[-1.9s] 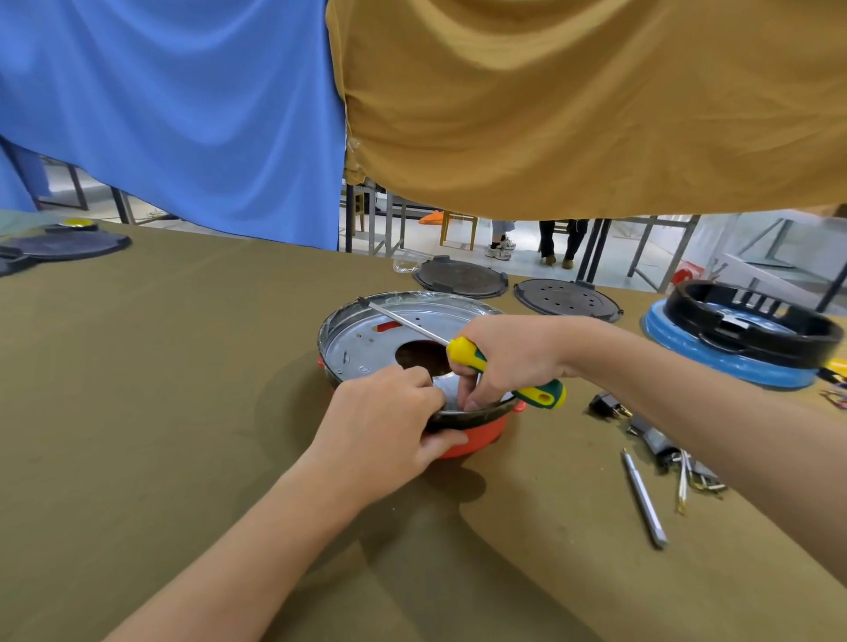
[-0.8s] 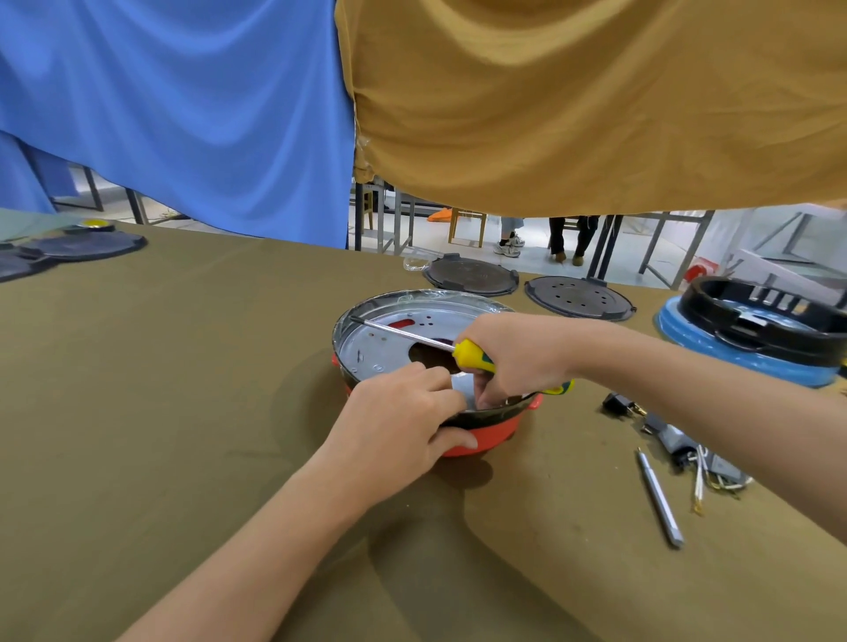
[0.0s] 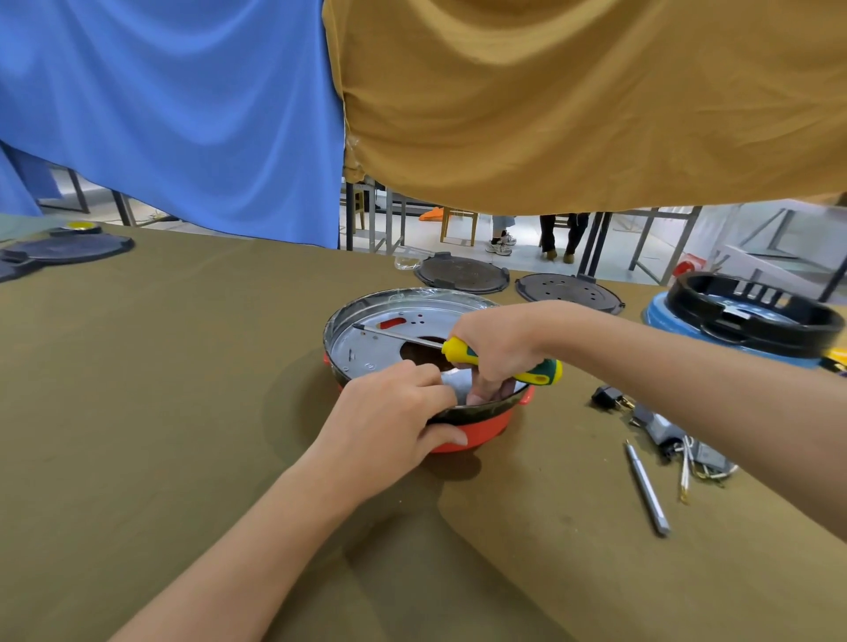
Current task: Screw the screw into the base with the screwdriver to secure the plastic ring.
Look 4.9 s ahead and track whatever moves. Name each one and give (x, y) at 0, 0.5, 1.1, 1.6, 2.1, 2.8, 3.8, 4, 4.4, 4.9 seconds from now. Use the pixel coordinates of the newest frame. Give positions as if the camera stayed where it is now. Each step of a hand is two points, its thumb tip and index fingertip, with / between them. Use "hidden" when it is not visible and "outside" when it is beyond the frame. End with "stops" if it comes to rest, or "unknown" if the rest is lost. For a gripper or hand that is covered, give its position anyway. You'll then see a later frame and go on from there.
green and yellow screwdriver: (457, 351) (459, 353) (486, 321) (553, 366) (563, 420) (557, 412) (481, 285) (483, 286) (477, 285) (474, 290)
round red base with metal plate: (423, 363) (425, 364) (424, 360) (432, 311) (449, 296) (451, 298) (419, 346) stops
left hand: (467, 438)/(439, 418) (468, 438)/(442, 419) (457, 438)/(445, 421) (417, 392)/(418, 411) (410, 360)/(410, 398) (417, 362)/(414, 397) (444, 401)/(425, 395) (443, 400)/(421, 396) (441, 405)/(422, 399) (447, 401)/(429, 393)
right hand: (467, 408)/(474, 375) (463, 406)/(471, 377) (464, 356)/(499, 354) (551, 379)/(539, 365) (557, 426)/(554, 413) (548, 423)/(556, 426) (474, 217)/(471, 203) (448, 204)/(486, 212) (459, 205)/(457, 213) (431, 210)/(473, 212)

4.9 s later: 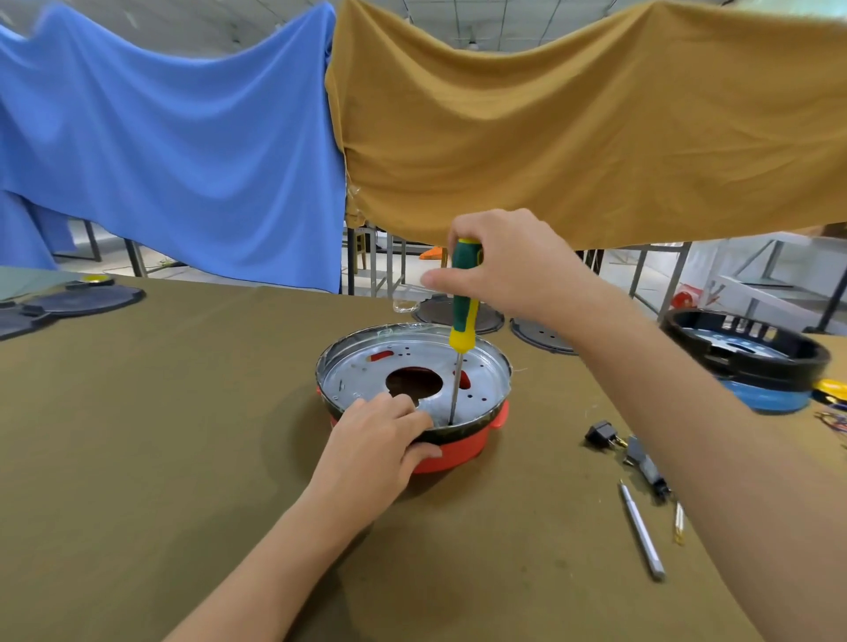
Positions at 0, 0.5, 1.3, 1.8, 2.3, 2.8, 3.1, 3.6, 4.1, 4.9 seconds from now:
green and yellow screwdriver: (462, 339) (460, 337) (463, 339) (461, 339) (469, 337) (496, 335) (509, 335) (511, 336) (505, 339) (499, 336)
round red base with metal plate: (413, 394) (414, 391) (417, 389) (400, 390) (400, 397) (407, 409) (408, 417) stops
small silver screw: hidden hidden hidden hidden (453, 424) (479, 428) (493, 432) stops
left hand: (442, 445)/(424, 437) (443, 432)/(429, 442) (435, 435)/(442, 433) (446, 444)/(440, 428) (314, 393)/(325, 371) (298, 389)/(283, 367) (298, 395)/(299, 381) (305, 402)/(305, 362) stops
right hand: (420, 269)/(458, 269) (432, 249)/(451, 261) (449, 243)/(439, 247) (456, 244)/(434, 246) (473, 261)/(457, 248) (486, 258)/(484, 247) (487, 249)/(502, 240) (495, 252)/(497, 241) (489, 266)/(485, 240) (476, 258)/(483, 250)

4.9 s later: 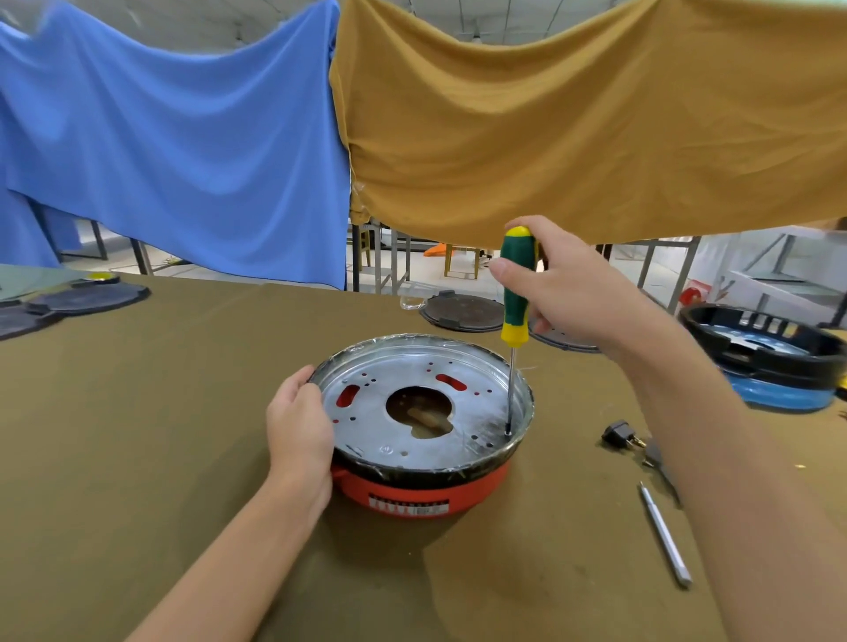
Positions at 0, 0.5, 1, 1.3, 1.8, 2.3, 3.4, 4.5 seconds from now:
green and yellow screwdriver: (515, 332) (517, 334) (520, 336) (527, 334) (520, 336) (519, 327) (590, 416) (606, 486)
round red base with metal plate: (418, 420) (419, 421) (417, 421) (417, 421) (417, 420) (417, 420) (425, 450) (440, 468)
small silver screw: (508, 434) (509, 433) (507, 435) (509, 435) (508, 434) (508, 435) (453, 494) hidden
left hand: (312, 400)/(311, 362) (322, 397)/(313, 361) (325, 397)/(313, 360) (327, 397)/(316, 361) (326, 398)/(316, 359) (325, 413)/(315, 361) (320, 421)/(353, 380) (376, 396)/(392, 383)
right hand: (491, 251)/(498, 243) (488, 253)/(510, 250) (492, 255)/(522, 250) (506, 256)/(525, 240) (503, 255)/(511, 241) (502, 246)/(508, 228) (590, 431)/(600, 431) (660, 443)/(654, 447)

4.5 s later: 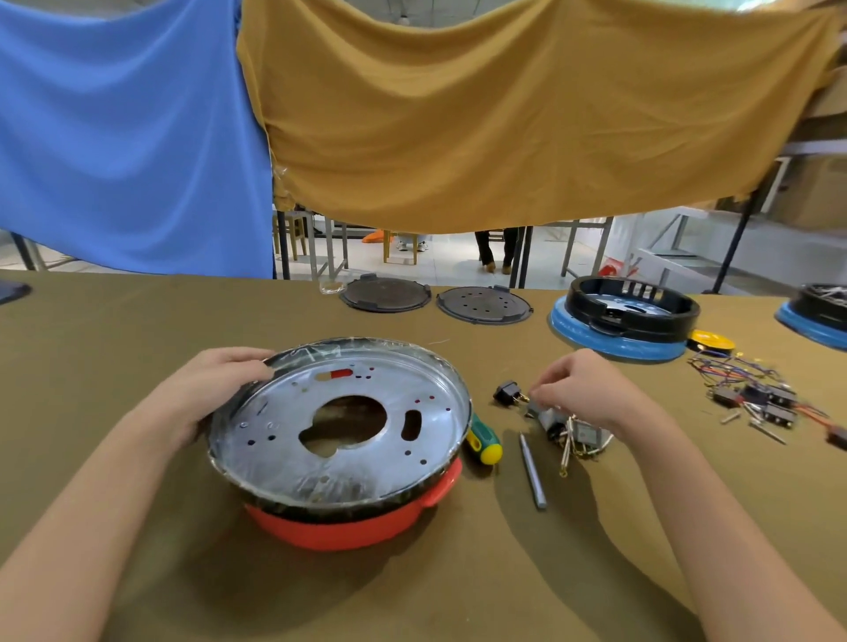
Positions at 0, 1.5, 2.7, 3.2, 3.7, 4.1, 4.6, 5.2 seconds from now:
round red base with metal plate: (341, 438) (323, 386) (343, 374) (344, 372) (336, 390) (348, 443) stops
small silver screw: hidden (317, 490) (339, 482) (342, 480) (341, 491) (343, 517) hidden hidden
small silver screw: hidden (475, 371) hidden hidden hidden hidden hidden (449, 420)
left hand: (274, 376)/(291, 362) (361, 462)/(317, 424) (383, 447)/(328, 419) (384, 443)/(335, 415) (378, 451)/(342, 422) (373, 483)/(358, 450) (377, 475)/(404, 423) (374, 480)/(404, 425)
right hand: (535, 395)/(530, 399) (481, 369)/(478, 364) (452, 366)/(449, 369) (455, 360)/(454, 366) (450, 351)/(451, 346) (442, 421)/(449, 399) (441, 419)/(441, 409) (446, 413)/(446, 411)

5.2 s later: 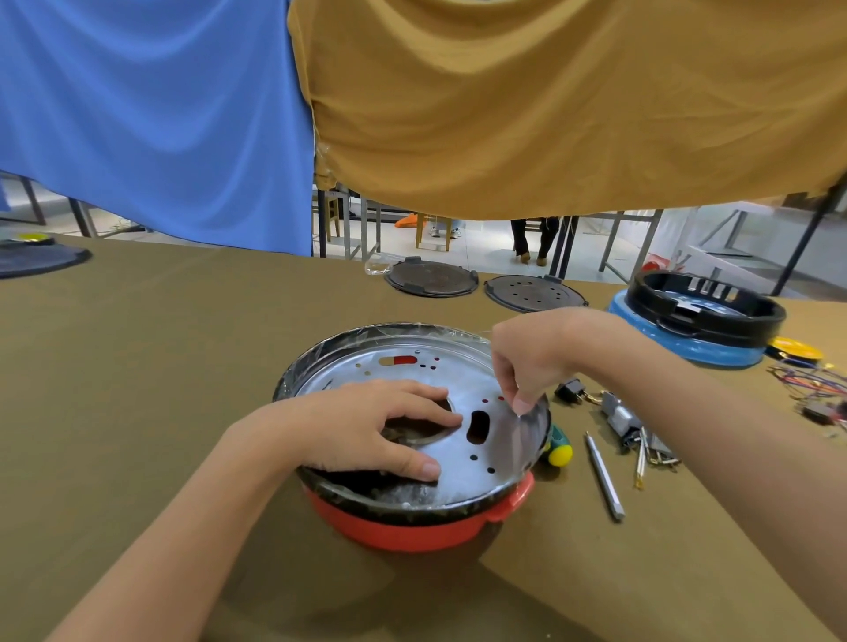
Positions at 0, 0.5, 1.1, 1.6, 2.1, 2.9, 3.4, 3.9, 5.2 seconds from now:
green and yellow screwdriver: (553, 437) (553, 437) (553, 437) (553, 437) (553, 437) (541, 377) (606, 313) (582, 296) (570, 303)
left hand: (444, 474)/(470, 417) (444, 472)/(469, 417) (445, 473)/(471, 416) (445, 473)/(470, 417) (445, 474)/(471, 418) (443, 474)/(469, 419) (489, 468)/(499, 402) stops
right hand: (513, 408)/(512, 406) (508, 409)/(507, 388) (512, 405)/(511, 398) (510, 407)/(508, 397) (510, 405)/(510, 396) (553, 388)/(547, 374) (694, 243)/(684, 254) (595, 185)/(596, 203) (565, 206)/(530, 181)

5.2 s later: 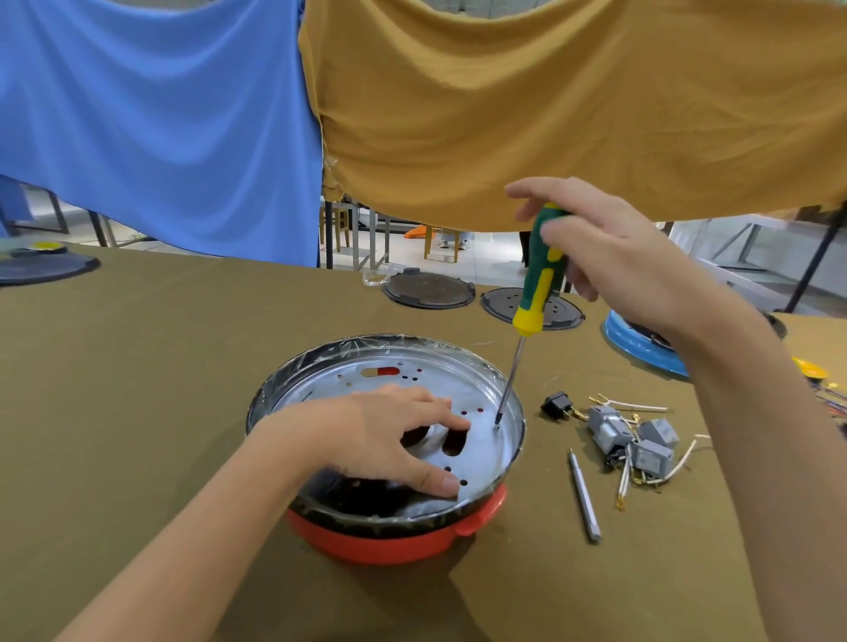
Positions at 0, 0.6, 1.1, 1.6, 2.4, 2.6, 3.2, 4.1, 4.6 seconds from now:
right hand: (536, 222)/(502, 197) (503, 236)/(529, 250) (514, 244)/(499, 225) (492, 244)/(516, 238) (501, 228)/(521, 236) (521, 219)/(500, 218) (511, 219)/(503, 228) (512, 225)/(514, 236) (520, 210)/(525, 233)

